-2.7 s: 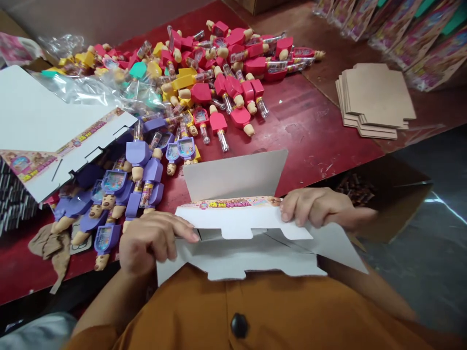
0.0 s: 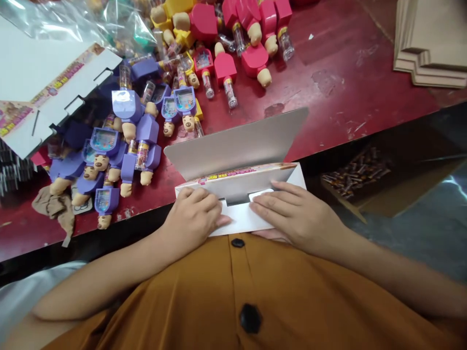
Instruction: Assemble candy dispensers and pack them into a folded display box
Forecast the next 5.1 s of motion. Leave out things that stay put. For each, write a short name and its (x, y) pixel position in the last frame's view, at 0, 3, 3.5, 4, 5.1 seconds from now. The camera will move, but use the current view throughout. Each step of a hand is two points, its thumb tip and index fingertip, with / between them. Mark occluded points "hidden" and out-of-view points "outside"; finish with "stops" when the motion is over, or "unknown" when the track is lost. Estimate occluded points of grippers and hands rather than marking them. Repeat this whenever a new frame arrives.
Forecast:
white printed display box: (241, 185) (242, 23) outside (277, 26) (266, 53)
left hand: (231, 219)/(219, 210) outside/(169, 20) outside (268, 83)/outside (268, 164)/(261, 157)
right hand: (255, 227)/(252, 210) outside outside outside (296, 140)/(282, 146)

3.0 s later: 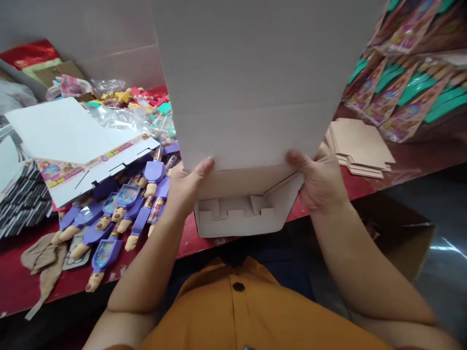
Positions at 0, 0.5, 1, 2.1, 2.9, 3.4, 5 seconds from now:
white printed display box: (244, 156) (262, 145) (261, 149) (256, 153) (259, 157) (248, 143) (252, 129)
brown cardboard insert: (361, 142) (361, 142) (361, 142) (361, 142) (361, 142) (361, 142) (311, 150)
left hand: (209, 155)/(208, 148) (231, 143)/(220, 132) (259, 180)/(258, 156) (265, 225)/(259, 218) (260, 204)/(261, 206) (260, 203)/(263, 196) (287, 181)/(265, 159)
right hand: (286, 150)/(288, 136) (300, 136)/(318, 120) (295, 139)/(311, 117) (284, 208)/(275, 210) (264, 223)/(273, 209) (329, 168)/(318, 169) (357, 169)/(384, 140)

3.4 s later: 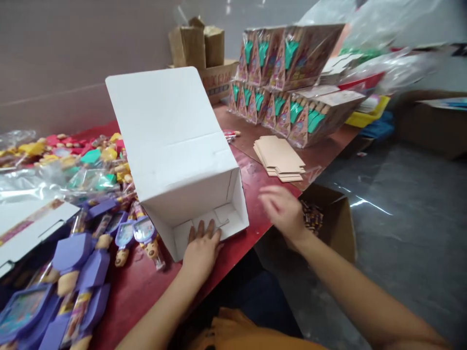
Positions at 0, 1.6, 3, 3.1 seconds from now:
white printed display box: (188, 185) (165, 193) stops
brown cardboard insert: (279, 153) (246, 181) (197, 167) (198, 182)
left hand: (218, 244)/(219, 234) (216, 239)/(190, 218) (140, 174)/(153, 171) (146, 183)/(158, 182)
right hand: (259, 196)/(253, 197) (264, 215)/(273, 183) (231, 148)/(213, 147) (229, 157)/(212, 159)

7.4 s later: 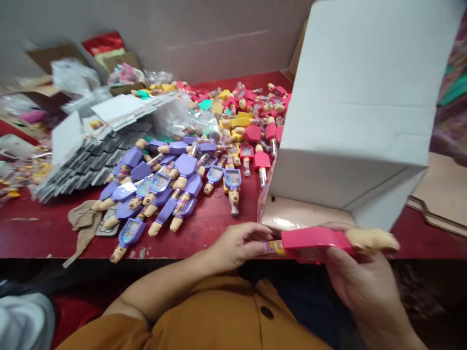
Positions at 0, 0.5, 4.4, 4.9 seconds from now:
red candy dispenser: (317, 243) (248, 186) hidden hidden
left hand: (267, 244)/(272, 235) (148, 188)/(142, 182) (103, 129)/(102, 128) (96, 119)/(84, 117)
right hand: (325, 245)/(326, 229) (247, 197)/(232, 197) unknown

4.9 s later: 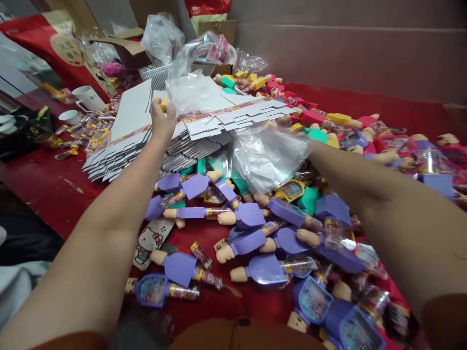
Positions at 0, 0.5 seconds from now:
purple candy dispenser: (155, 290) (162, 279)
left hand: (172, 108)/(160, 99) (159, 304)/(164, 265)

